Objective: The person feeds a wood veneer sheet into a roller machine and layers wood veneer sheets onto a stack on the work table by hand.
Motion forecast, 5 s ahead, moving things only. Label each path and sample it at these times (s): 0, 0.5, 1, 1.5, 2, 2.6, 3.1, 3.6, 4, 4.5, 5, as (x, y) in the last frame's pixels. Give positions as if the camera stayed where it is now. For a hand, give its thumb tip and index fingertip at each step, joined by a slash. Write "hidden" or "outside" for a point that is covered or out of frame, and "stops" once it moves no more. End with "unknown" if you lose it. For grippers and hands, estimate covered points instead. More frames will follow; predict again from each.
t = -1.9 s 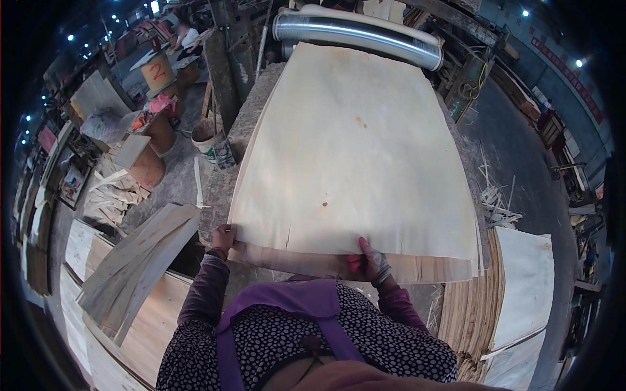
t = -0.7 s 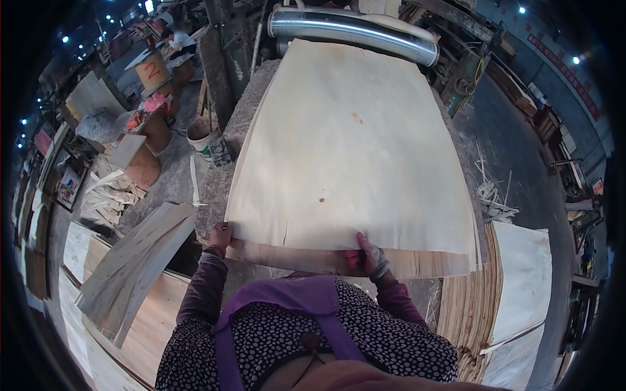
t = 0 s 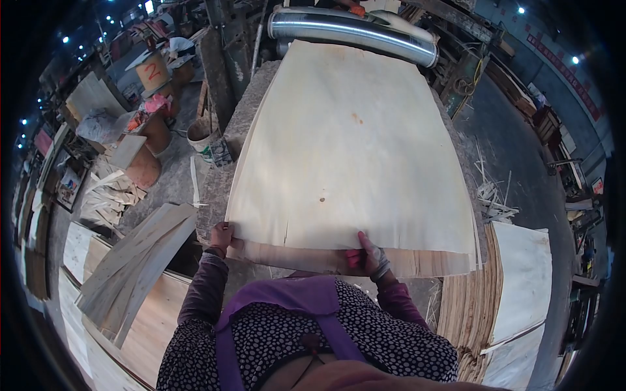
cream veneer sheet with small spots: (351, 143) (352, 144) (353, 144) (352, 144) (352, 144) (352, 145) (353, 146) (347, 119) (338, 99) (331, 83) (331, 83)
tan streaked veneer sheet: (328, 261) (328, 261) (328, 261) (328, 261) (328, 261) (328, 261) (328, 261) (328, 261) (312, 205) (314, 178) (307, 170)
left hand: (232, 227)/(232, 225) (231, 227)/(231, 226) (232, 226)/(232, 225) (232, 226)/(232, 225) (232, 227)/(232, 225) (232, 227)/(232, 224) (231, 226)/(232, 225) (225, 221)/(228, 224) (213, 228)/(210, 220) (214, 221)/(210, 213) (199, 201)/(198, 192)

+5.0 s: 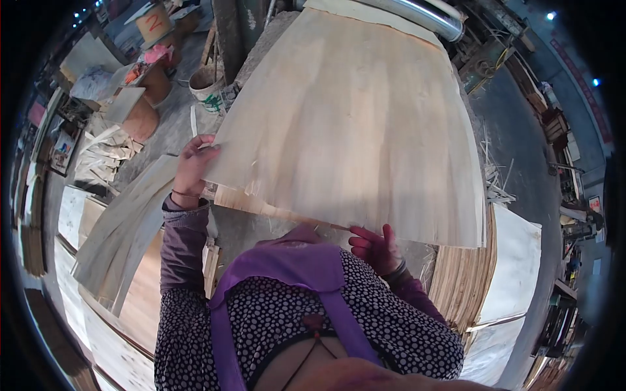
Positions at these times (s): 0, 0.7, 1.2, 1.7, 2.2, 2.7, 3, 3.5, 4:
tan streaked veneer sheet: (357, 122) (382, 82) (367, 55) (381, 34) (381, 34) hidden hidden hidden hidden
white veneer sheet with small knots: (252, 205) (252, 205) (346, 154) (357, 128) (362, 115) (380, 89) (377, 67) (372, 40) (372, 40)
pale veneer sheet with faint streaks: hidden hidden hidden hidden hidden (334, 198) (334, 198) (354, 136) (370, 116)
left hand: (215, 149)/(214, 138) (198, 138)/(205, 131) (220, 172)/(222, 163) (223, 165)/(223, 152) (212, 149)/(217, 133) (210, 152)/(216, 143) (221, 167)/(224, 159) (247, 173)/(245, 166) (254, 147)/(252, 141)
right hand: (391, 224)/(355, 230) (420, 190)/(403, 197) (410, 103)/(404, 103) (372, 186)/(351, 196) (383, 225)/(350, 233) (391, 185)/(376, 188) (389, 123)/(372, 133) (369, 122)/(351, 127) (386, 211)/(356, 223)

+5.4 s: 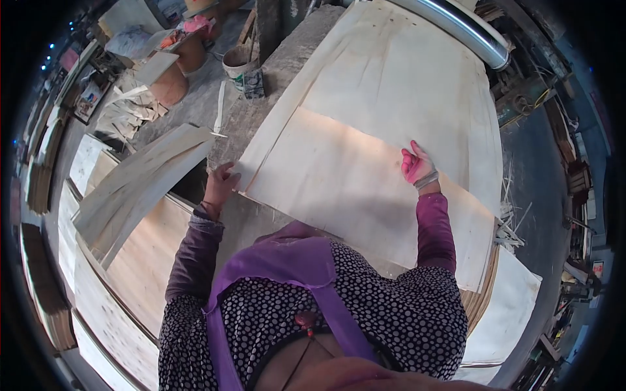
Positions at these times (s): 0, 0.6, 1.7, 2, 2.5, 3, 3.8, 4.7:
pale veneer sheet with faint streaks: (401, 88) (421, 78) (427, 20) hidden hidden hidden hidden hidden
plain white veneer sheet: (357, 191) (360, 173) (378, 131) (387, 122) (403, 80) (411, 58) hidden hidden
split pale veneer sheet: hidden hidden (272, 205) (272, 205) (272, 205) (367, 153) (377, 159) (409, 89)
left hand: (238, 176)/(234, 166) (240, 174)/(240, 167) (235, 166)/(239, 152) (238, 163)/(243, 154) (244, 165)/(245, 158) (245, 168)/(240, 156) (248, 167)/(247, 153) (248, 166)/(243, 150)
right hand: (416, 143)/(413, 143) (420, 118)/(412, 115) (381, 239)/(349, 242) (381, 227)/(369, 216) (407, 124)/(400, 123) (378, 175)/(358, 175) (391, 240)/(362, 251) (424, 129)/(410, 129)

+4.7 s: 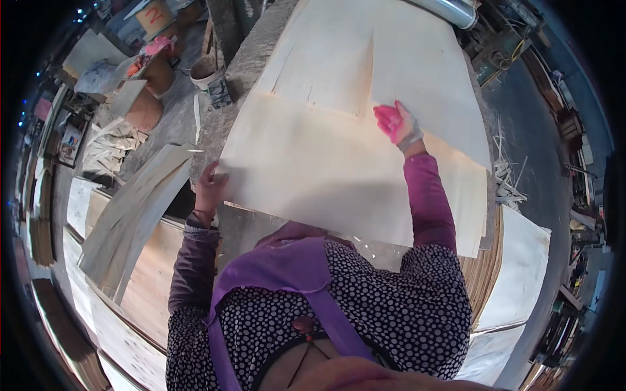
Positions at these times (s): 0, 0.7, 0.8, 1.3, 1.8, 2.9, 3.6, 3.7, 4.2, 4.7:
split pale veneer sheet: (372, 64) (366, 4) (366, 4) (366, 4) hidden hidden hidden hidden hidden hidden
cream veneer sheet with one blemish: (347, 171) (341, 133) (336, 126) (335, 105) (362, 69) (376, 0) hidden hidden hidden hidden
striped veneer sheet: hidden hidden hidden hidden (340, 175) (349, 105) (371, 82) (373, 71) (378, 43) (378, 13)
plain pale veneer sheet: hidden hidden hidden hidden hidden (335, 186) (335, 186) (335, 186) (355, 141) (352, 126)
left hand: (225, 177)/(218, 162) (217, 165)/(219, 145) (214, 160)/(217, 139) (207, 165)/(211, 150) (213, 169)/(212, 158) (216, 133)/(217, 130) (212, 153)/(218, 153) (217, 157)/(222, 157) (243, 178)/(235, 172) (224, 148)/(219, 143)
right hand: (398, 102)/(383, 105) (347, 228)/(326, 241) (356, 230)/(331, 241) (370, 211)/(348, 225) (387, 134)/(381, 134) (359, 205)/(337, 210) (392, 162)/(379, 169) (394, 145)/(384, 148) (377, 111)/(370, 109) (354, 210)/(331, 216)

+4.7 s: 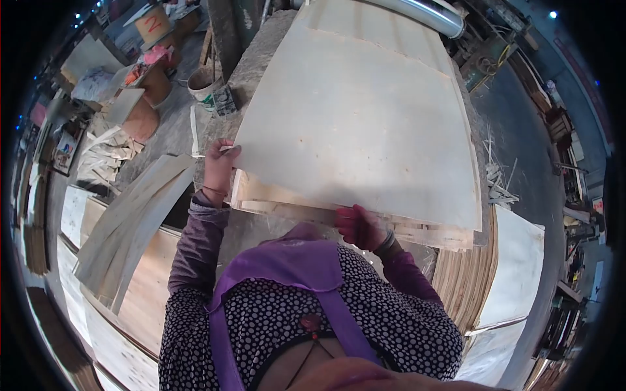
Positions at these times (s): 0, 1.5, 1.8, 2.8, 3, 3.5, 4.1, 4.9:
plain pale veneer sheet: (362, 125) (372, 58) (372, 58) hidden hidden hidden hidden hidden
knotty veneer sheet: (269, 193) (348, 145) (357, 127) (376, 82) (374, 69) (377, 44) (377, 44) hidden
knotty veneer sheet with dark patch: hidden hidden hidden (369, 164) (369, 164) (364, 131) (370, 114) (369, 76)
left hand: (238, 148)/(233, 143) (250, 178)/(249, 174) (252, 163)/(247, 157) (232, 158)/(238, 156) (238, 169)/(241, 165) (249, 171)/(247, 169) (252, 141)/(251, 137) (235, 164)/(239, 162)
right hand: (361, 207)/(339, 213) (369, 125)/(353, 126) (363, 200)/(341, 208) (397, 148)/(386, 152) (387, 114)/(381, 119) (355, 152)/(337, 154) (398, 198)/(374, 197) (392, 125)/(389, 129)

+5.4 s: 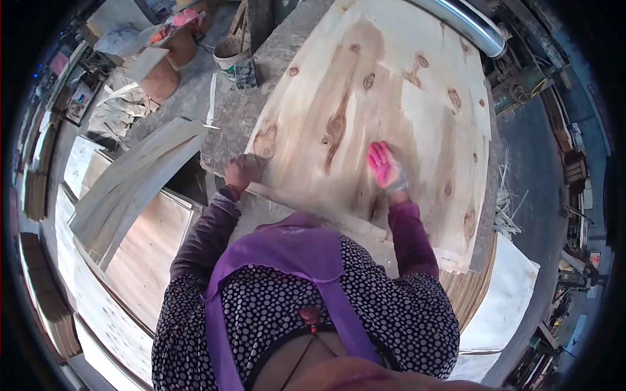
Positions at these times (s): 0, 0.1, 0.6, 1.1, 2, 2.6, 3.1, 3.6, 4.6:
brown-streaked veneer sheet with long knot: (362, 142) (364, 135) (371, 120) (385, 99) (403, 45) (403, 45) hidden hidden hidden
whitish rippled veneer sheet: hidden hidden (271, 185) (271, 185) (371, 139) (379, 118) (393, 93) (398, 68) (414, 19)
veneer sheet with round brown knots: hidden hidden hidden hidden hidden (280, 191) (280, 191) (360, 166) (377, 124)
left hand: (252, 167)/(246, 157) (248, 161)/(244, 153) (245, 141)/(247, 132) (232, 135)/(238, 130) (258, 166)/(246, 153) (242, 127)/(244, 121) (233, 139)/(235, 135) (252, 165)/(250, 160) (250, 142)/(250, 136)
right hand: (388, 149)/(382, 142) (381, 172)/(370, 165) (370, 210)/(345, 211) (382, 184)/(370, 175) (365, 170)/(352, 163) (355, 213)/(331, 217) (369, 173)/(354, 173) (381, 110)/(371, 109) (376, 212)/(350, 214)

